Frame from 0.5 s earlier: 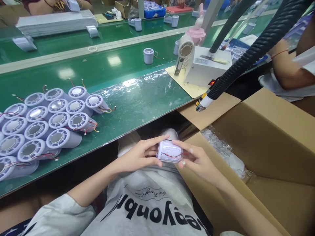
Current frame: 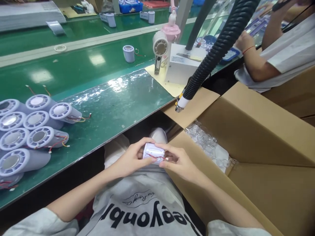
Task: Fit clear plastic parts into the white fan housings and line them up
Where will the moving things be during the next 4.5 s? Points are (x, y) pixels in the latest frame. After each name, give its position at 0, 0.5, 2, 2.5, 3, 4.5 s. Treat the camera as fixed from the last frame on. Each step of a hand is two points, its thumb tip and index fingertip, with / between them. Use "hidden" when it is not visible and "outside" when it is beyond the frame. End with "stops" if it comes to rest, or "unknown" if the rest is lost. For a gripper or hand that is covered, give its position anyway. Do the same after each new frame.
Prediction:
white fan housing: (154, 153) (157, 158) (96, 61) stops
clear plastic sleeve: (156, 153) (159, 159) (97, 63) stops
white fan housing: (65, 113) (65, 113) (65, 113) (66, 117) (96, 120) (146, 147)
clear plastic sleeve: hidden hidden hidden hidden (200, 136) (152, 149)
left hand: (154, 160)/(156, 145) (151, 167)/(159, 142) unknown
right hand: (158, 165)/(154, 146) (163, 170)/(158, 150) (187, 140)/(188, 136) unknown

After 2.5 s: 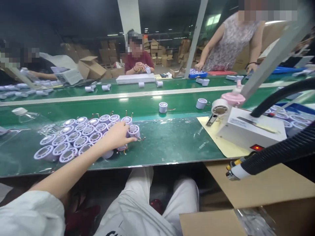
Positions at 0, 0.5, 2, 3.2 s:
white fan housing: (134, 132) (150, 143) (181, 195) (180, 210)
clear plastic sleeve: hidden outside (190, 203) (185, 214)
left hand: (136, 138)/(131, 129) (152, 136)/(153, 139) (179, 207)/(186, 184) (169, 231)/(189, 195)

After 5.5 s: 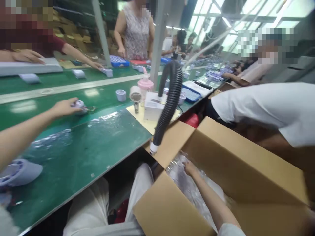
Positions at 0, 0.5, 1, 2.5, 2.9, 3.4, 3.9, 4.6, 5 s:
white fan housing: (80, 107) (116, 98) stops
clear plastic sleeve: (81, 108) (116, 99) stops
white fan housing: (22, 172) (19, 176) (62, 182) (122, 211) (122, 218) (122, 221) (123, 220) (150, 160) (139, 170)
clear plastic sleeve: hidden hidden hidden (123, 219) (120, 228) (121, 230) (121, 231) (154, 169) (156, 177)
left hand: (94, 106)/(78, 101) (10, 176)/(27, 157) (35, 176)/(64, 181) outside/(123, 193) outside/(122, 201) outside/(121, 207) outside/(120, 202) (148, 164)/(153, 151) (137, 185)/(143, 168)

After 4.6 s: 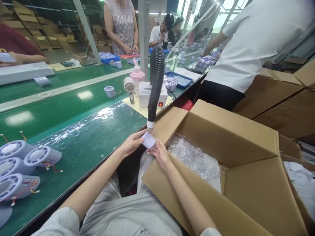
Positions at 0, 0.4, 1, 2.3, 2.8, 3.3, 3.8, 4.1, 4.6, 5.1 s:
white fan housing: (148, 140) (140, 148) (137, 157) (134, 166) (134, 167) (133, 169) (138, 177) (138, 179) (136, 179) (135, 187)
clear plastic sleeve: (152, 144) (155, 150) (152, 158) (151, 165) (151, 167) (151, 167) (142, 177) (142, 179) (138, 179) (137, 187)
left hand: (146, 140)/(149, 131) (139, 156)/(142, 143) (133, 167)/(142, 171) (131, 178)/(141, 170) (130, 180)/(141, 173) (131, 181)/(138, 166) (133, 199)/(140, 164) (135, 198)/(140, 166) (131, 202)/(136, 162) (129, 205)/(134, 164)
right hand: (157, 140)/(153, 142) (157, 142)/(155, 145) (155, 148)/(152, 151) (154, 154)/(151, 160) (153, 156)/(151, 162) (153, 157)/(150, 161) (145, 162)/(146, 170) (148, 159)/(142, 180) (144, 191)/(139, 166) (143, 201)/(136, 175)

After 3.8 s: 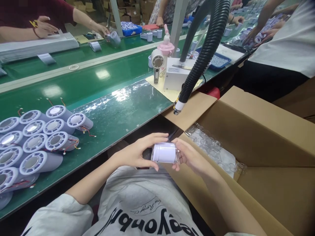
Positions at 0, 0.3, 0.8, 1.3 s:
white fan housing: (164, 153) (164, 155) (164, 154) (163, 161)
clear plastic sleeve: (169, 153) (168, 156) (166, 154) (164, 161)
left hand: (158, 170)/(170, 141) (161, 170)/(169, 143) (159, 172)/(164, 139) (156, 175)/(162, 140)
right hand: (173, 141)/(170, 149) (173, 139)/(164, 157) (171, 166)/(167, 143) (169, 173)/(164, 151)

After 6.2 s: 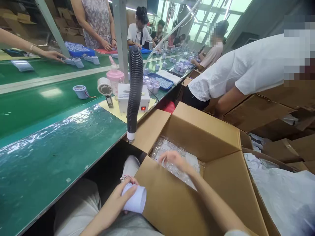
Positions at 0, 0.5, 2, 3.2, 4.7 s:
white fan housing: (134, 198) (101, 193) (107, 196) (107, 209) (124, 190)
clear plastic sleeve: hidden hidden (121, 190) (113, 207) (128, 190)
left hand: (138, 184)/(138, 188) (101, 183)/(103, 175) (119, 212)/(112, 182) outside/(110, 184) (122, 213)/(126, 174)

